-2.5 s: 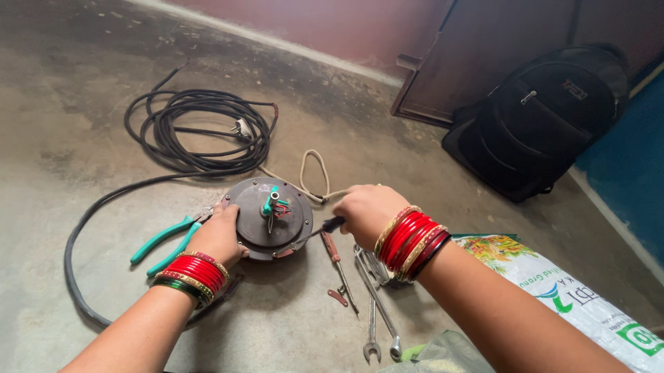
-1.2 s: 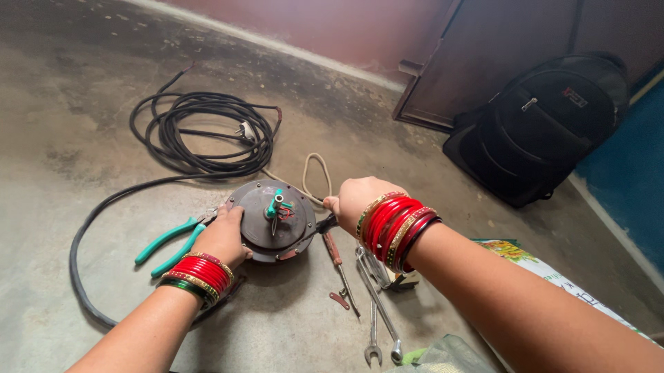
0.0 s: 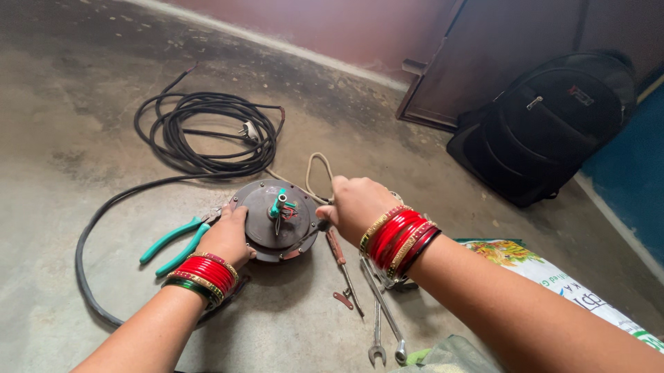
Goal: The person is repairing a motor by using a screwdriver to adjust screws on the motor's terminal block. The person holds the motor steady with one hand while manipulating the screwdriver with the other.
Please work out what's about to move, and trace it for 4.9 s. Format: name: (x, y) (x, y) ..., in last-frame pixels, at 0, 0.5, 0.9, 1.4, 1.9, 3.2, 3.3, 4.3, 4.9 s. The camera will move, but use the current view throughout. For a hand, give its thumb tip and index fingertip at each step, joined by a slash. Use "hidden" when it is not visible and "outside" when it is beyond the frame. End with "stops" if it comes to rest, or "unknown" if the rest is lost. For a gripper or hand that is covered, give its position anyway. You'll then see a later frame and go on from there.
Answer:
black-handled screwdriver: (323, 225) (328, 222) (327, 228) (333, 237) (316, 222) (321, 221) (323, 221) (320, 224) (325, 221)
right hand: (319, 211)/(343, 201) (356, 220)/(336, 209) (338, 212)/(353, 220) (331, 228)/(366, 233) (327, 222)/(310, 220) (315, 204)/(339, 199) (320, 195)/(354, 210) (321, 203)/(344, 212) (345, 222)/(326, 212)

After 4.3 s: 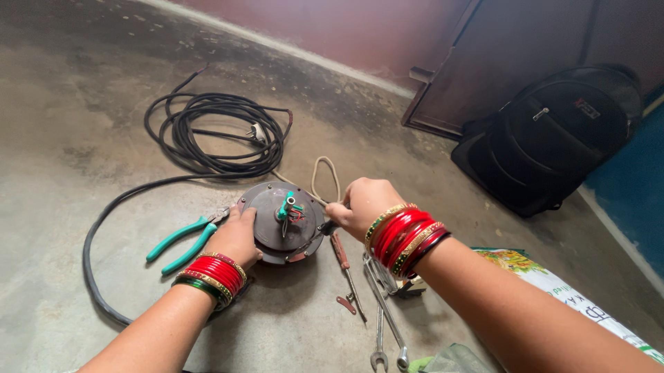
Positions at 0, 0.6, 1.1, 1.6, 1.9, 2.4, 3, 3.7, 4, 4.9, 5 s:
black-handled screwdriver: (327, 228) (332, 225) (338, 231) (334, 225) (343, 235) (326, 223) (327, 226) (333, 230) (337, 239) (345, 237) (347, 239)
right hand: (328, 207)/(351, 216) (352, 226)/(333, 216) (339, 202)/(374, 225) (347, 224)/(341, 211) (347, 217)/(374, 226) (324, 229)/(323, 214) (348, 218)/(331, 214) (351, 230)/(331, 223) (342, 228)/(369, 228) (348, 212)/(373, 228) (353, 218)/(377, 230)

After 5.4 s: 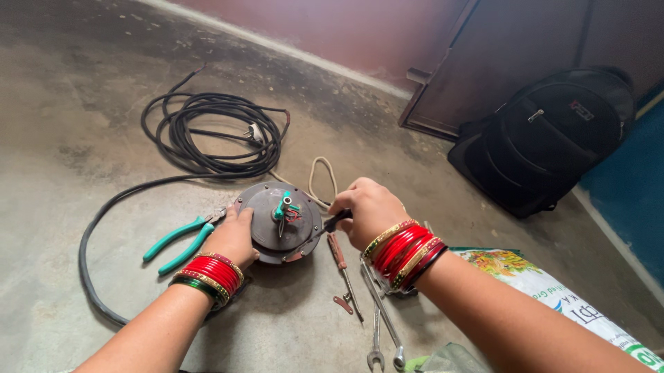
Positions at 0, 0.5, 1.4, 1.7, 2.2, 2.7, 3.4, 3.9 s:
black-handled screwdriver: (330, 225) (334, 229) (316, 218) stops
left hand: (255, 255)/(247, 211) (257, 254)/(248, 211) (276, 257)/(246, 203) (276, 257)/(247, 203) (279, 259)/(250, 201) (269, 254)/(249, 198) (260, 263)/(251, 202) (260, 263)/(253, 203)
right hand: (340, 225)/(332, 212) (340, 219)/(349, 221) (317, 219)/(324, 194) (320, 209)/(329, 184) (311, 207)/(316, 178) (304, 206)/(326, 181) (309, 206)/(328, 185) (308, 206)/(323, 182)

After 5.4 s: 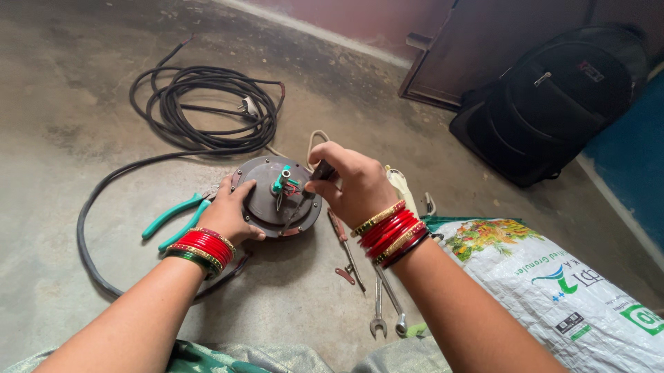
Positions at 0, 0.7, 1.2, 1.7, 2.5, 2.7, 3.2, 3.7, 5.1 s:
black-handled screwdriver: (310, 191) (317, 195) (320, 186) (313, 185) (314, 191) (305, 184) (316, 184) (313, 184) (301, 179)
left hand: (262, 239)/(251, 179) (261, 240)/(251, 180) (261, 240)/(252, 183) (300, 221)/(296, 210) (291, 228)/(293, 215) (289, 221)/(296, 214) (293, 231)/(296, 215) (285, 228)/(292, 210) (257, 244)/(252, 182)
right hand: (308, 187)/(316, 161) (308, 188)/(337, 169) (303, 161)/(350, 166) (292, 157)/(338, 160) (303, 166)/(339, 163) (298, 173)/(308, 144) (310, 163)/(340, 154) (320, 167)/(327, 150) (294, 155)/(307, 138)

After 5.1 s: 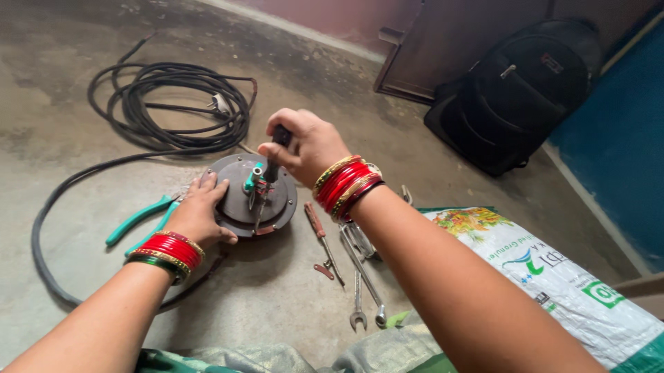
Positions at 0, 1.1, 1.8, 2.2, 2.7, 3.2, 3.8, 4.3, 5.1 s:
black-handled screwdriver: (271, 173) (275, 176) (268, 181) (270, 181) (277, 179) (276, 182) (283, 183) (285, 183) (288, 181)
right hand: (263, 149)/(275, 131) (262, 161)/(270, 127) (258, 167)/(256, 137) (263, 161)/(268, 140) (264, 155)/(287, 139) (262, 172)/(284, 148) (270, 169)/(301, 158) (273, 164)/(294, 157) (281, 178)/(294, 133)

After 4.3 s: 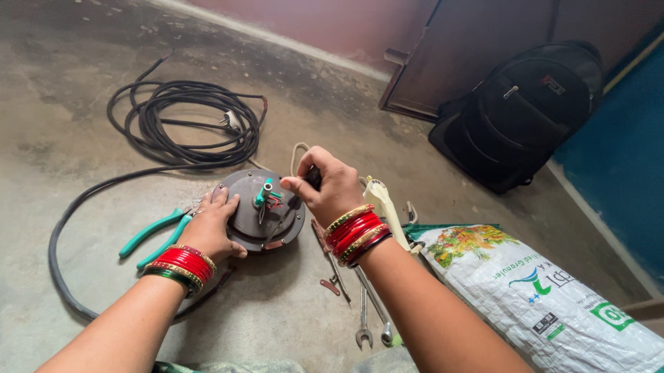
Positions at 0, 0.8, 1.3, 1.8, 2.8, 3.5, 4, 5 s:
right hand: (285, 182)/(306, 175) (292, 196)/(306, 152) (284, 192)/(307, 164) (278, 201)/(291, 173) (294, 194)/(308, 152) (306, 185)/(306, 158) (295, 176)/(306, 155) (290, 187)/(317, 177)

